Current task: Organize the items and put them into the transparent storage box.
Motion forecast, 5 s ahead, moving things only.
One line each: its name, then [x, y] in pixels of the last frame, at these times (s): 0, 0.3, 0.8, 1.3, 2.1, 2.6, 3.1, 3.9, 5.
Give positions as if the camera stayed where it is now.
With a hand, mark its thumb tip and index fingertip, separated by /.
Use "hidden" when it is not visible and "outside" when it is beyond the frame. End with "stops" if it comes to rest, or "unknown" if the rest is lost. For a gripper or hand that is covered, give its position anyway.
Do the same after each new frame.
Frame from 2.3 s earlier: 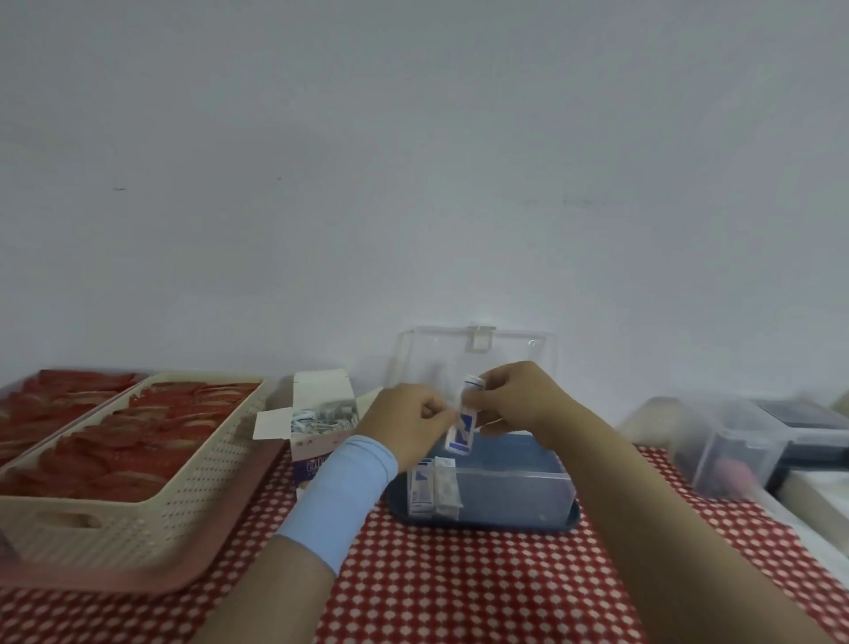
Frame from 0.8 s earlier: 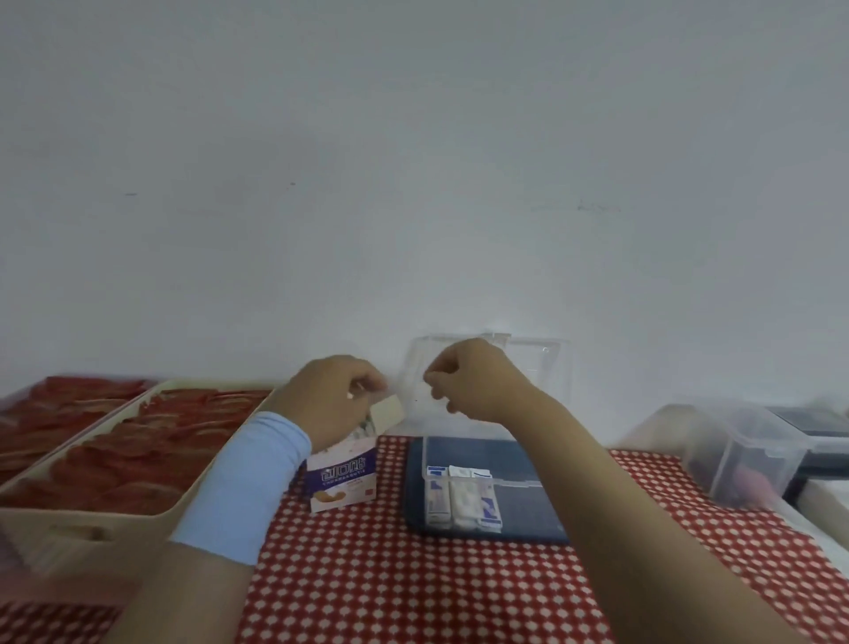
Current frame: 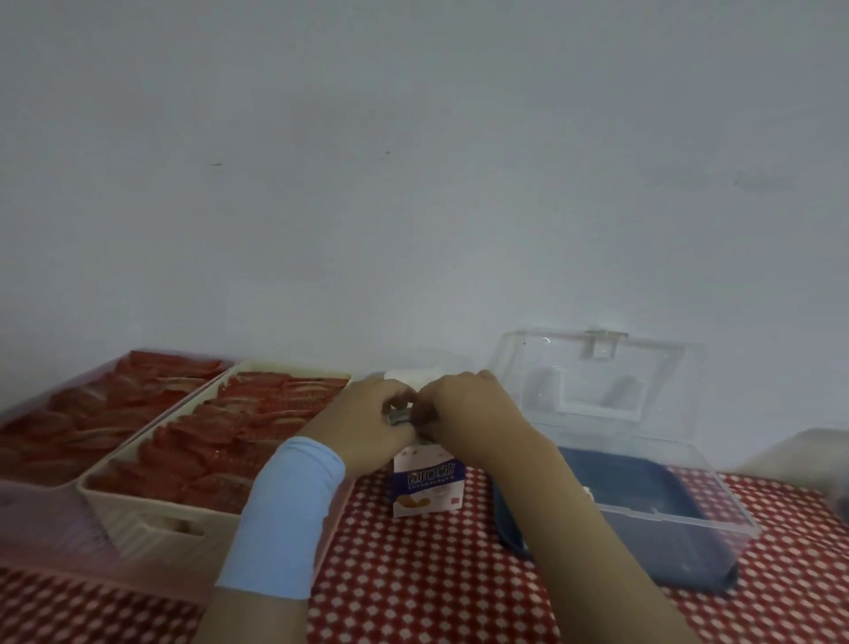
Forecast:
white wrapped bandage stack: hidden [419, 411] [427, 390] [426, 400] [380, 378] [383, 382] [428, 400] [421, 384] [554, 415]
left hand: [414, 422]/[425, 403] [416, 411]/[421, 402] [422, 369]/[426, 383] [429, 376]/[458, 389] [396, 366]/[381, 369] [398, 370]/[384, 372] [427, 375]/[457, 380] [419, 362]/[450, 366] [559, 409]/[559, 409]
right hand: [418, 414]/[407, 418] [432, 388]/[416, 377] [446, 355]/[443, 369] [442, 358]/[424, 365] [415, 412]/[413, 419] [433, 383]/[419, 377] [434, 354]/[426, 338] [396, 451]/[429, 394] [577, 383]/[584, 399]

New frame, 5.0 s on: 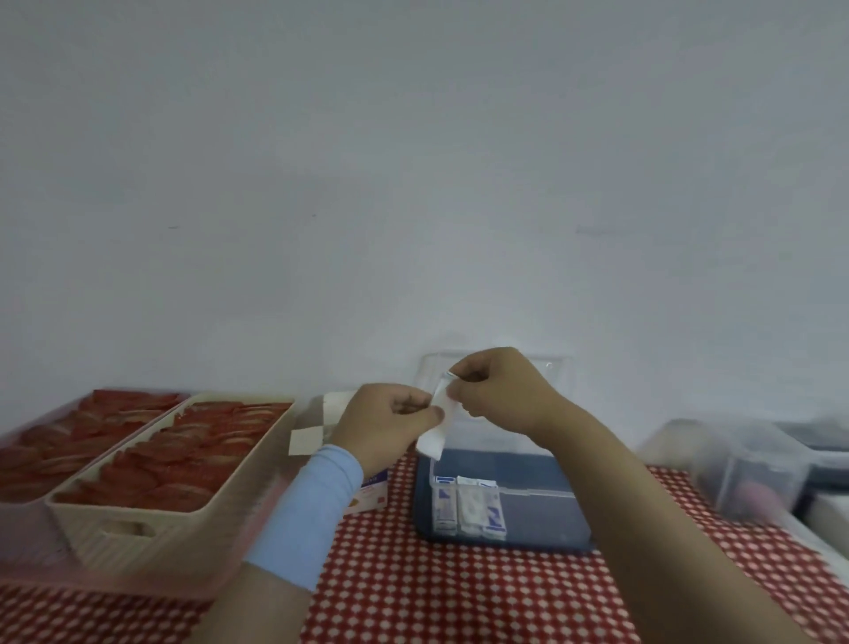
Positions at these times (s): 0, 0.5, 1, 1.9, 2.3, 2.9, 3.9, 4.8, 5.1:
white wrapped bandage stack: [438, 416] [494, 415] [523, 487] [510, 511] stops
blue-printed bandage stack: hidden hidden hidden hidden hidden hidden [357, 389] [340, 397] [342, 400]
left hand: [441, 410]/[441, 410] [493, 413]/[491, 411] [508, 504]/[490, 504] [494, 510]/[473, 520] [396, 394]/[411, 394] [320, 425]/[333, 407] [324, 380]/[329, 381] [343, 380]/[362, 383] [345, 382]/[362, 395]
right hand: [455, 390]/[458, 401] [499, 407]/[501, 410] [527, 474]/[533, 477] [525, 489]/[526, 488] [464, 383]/[457, 388] [337, 429]/[334, 427] [378, 369]/[369, 375] [324, 452]/[345, 406] [321, 454]/[351, 410]

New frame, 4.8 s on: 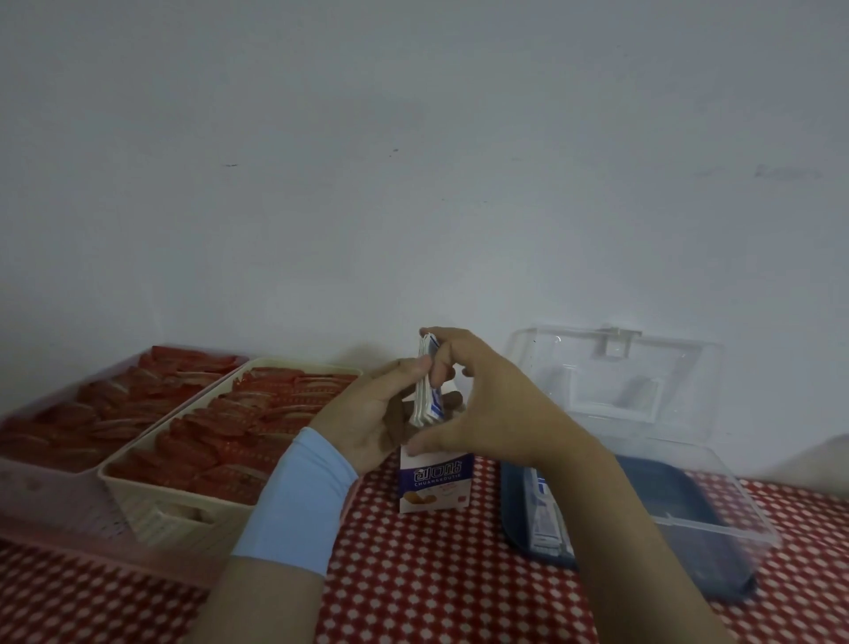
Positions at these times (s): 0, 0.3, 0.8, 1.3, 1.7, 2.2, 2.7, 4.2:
blue-printed bandage stack: [428, 380] [431, 383] [464, 421] [552, 417] [628, 419] [665, 516] [654, 537] [674, 553]
left hand: [433, 358]/[453, 363] [436, 361]/[454, 378] [474, 399]/[495, 408] [555, 422]/[551, 410] [637, 429]/[631, 417] [664, 525]/[627, 537] [635, 557]/[617, 550] [654, 569]/[643, 510]
right hand: [410, 448]/[435, 391] [406, 449]/[444, 397] [482, 394]/[470, 386] [572, 396]/[566, 391] [650, 406]/[646, 413] [664, 488]/[669, 483] [660, 504]/[664, 491] [668, 484]/[677, 494]

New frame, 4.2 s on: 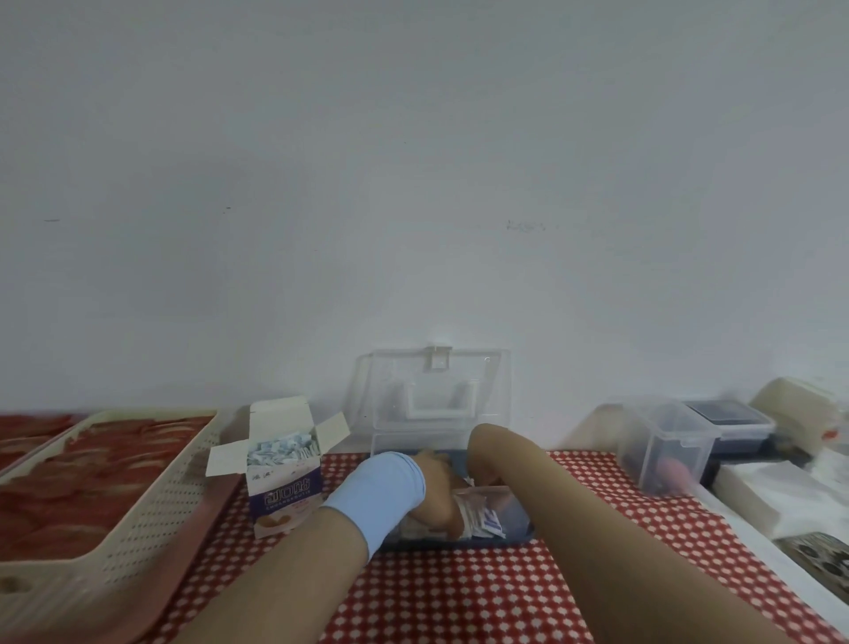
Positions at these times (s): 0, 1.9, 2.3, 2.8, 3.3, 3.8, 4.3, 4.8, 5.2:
white wrapped bandage stack: hidden hidden hidden hidden hidden [270, 427] [267, 414] [267, 421] [255, 403]
left hand: [460, 532]/[463, 489] [474, 525]/[469, 519] [397, 418]/[417, 412] [254, 445]/[270, 430] [246, 438]/[266, 423] [262, 424]/[261, 420] [275, 409]/[258, 401] [264, 403]/[294, 409] [260, 385]/[289, 394]
right hand: [473, 464]/[484, 471] [476, 457]/[477, 460] [449, 404]/[451, 413] [288, 426]/[280, 424] [265, 434]/[269, 444] [274, 410]/[267, 407] [281, 391]/[273, 395] [272, 390]/[265, 398] [236, 417]/[269, 403]

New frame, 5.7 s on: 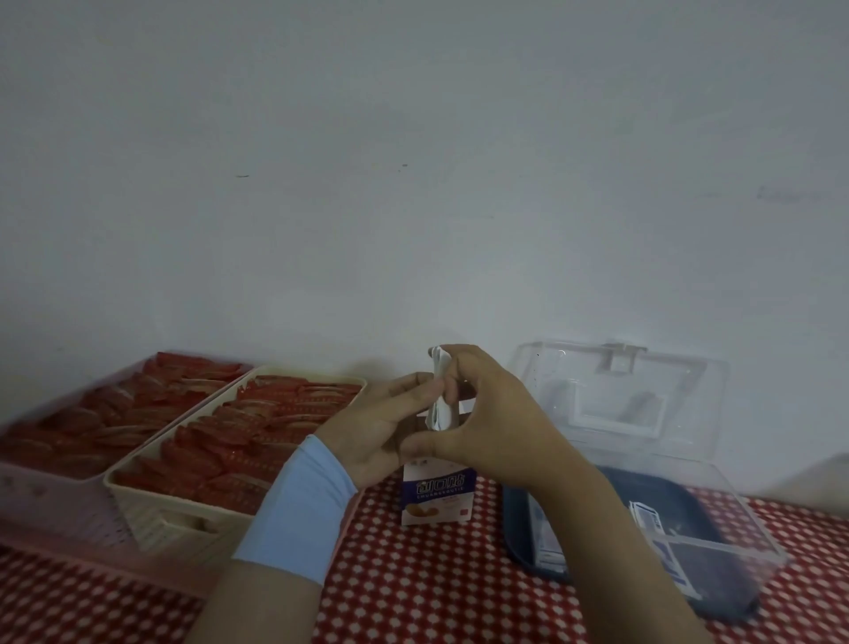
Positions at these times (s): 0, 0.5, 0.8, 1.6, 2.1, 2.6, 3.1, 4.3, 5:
white wrapped bandage stack: [440, 388] [519, 428] [614, 416] [719, 534] [708, 571] [716, 571] [707, 566] [706, 559] [706, 559]
left hand: [448, 376]/[462, 381] [524, 414]/[537, 416] [594, 419]/[588, 409] [727, 597]/[656, 576] [678, 588]/[642, 562] [681, 599]/[651, 566] [654, 570]/[644, 544] [573, 409]/[596, 409] [405, 428]/[412, 403]
right hand: [402, 449]/[449, 402] [533, 391]/[525, 402] [623, 381]/[621, 396] [704, 486]/[695, 478] [696, 509]/[688, 496] [700, 501]/[700, 494] [701, 504]/[690, 498] [636, 410]/[604, 417] [437, 431]/[450, 429]

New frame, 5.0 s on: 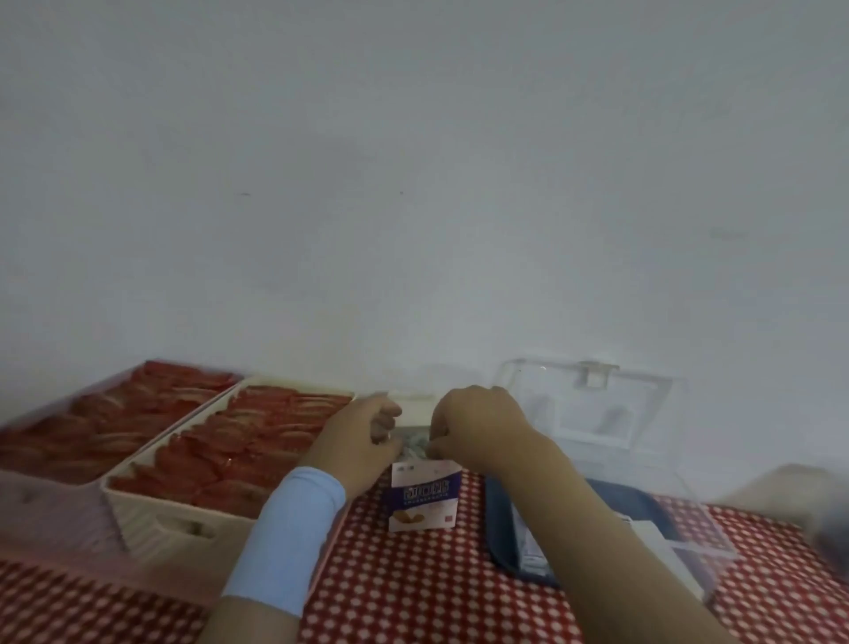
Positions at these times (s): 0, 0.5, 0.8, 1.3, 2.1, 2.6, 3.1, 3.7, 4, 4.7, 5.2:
white wrapped bandage stack: hidden [419, 424] [421, 428] [414, 417] [379, 392] [371, 390] [399, 384] [431, 396] [386, 388] [420, 404] [415, 395]
left hand: [394, 438]/[402, 414] [423, 417]/[423, 422] [425, 422]/[419, 429] [414, 404]/[429, 412] [389, 386]/[382, 390] [382, 383]/[375, 387] [406, 380]/[404, 387] [427, 377]/[451, 387] [385, 381]/[398, 381] [418, 393]/[433, 395] [416, 378]/[435, 387]
right hand: [425, 441]/[436, 439] [427, 396]/[425, 400] [422, 411]/[417, 421] [429, 381]/[414, 383] [395, 435]/[395, 448] [407, 412]/[400, 400] [447, 360]/[436, 354] [426, 363]/[418, 350] [421, 397]/[420, 397] [420, 387]/[424, 373] [391, 454]/[417, 409]

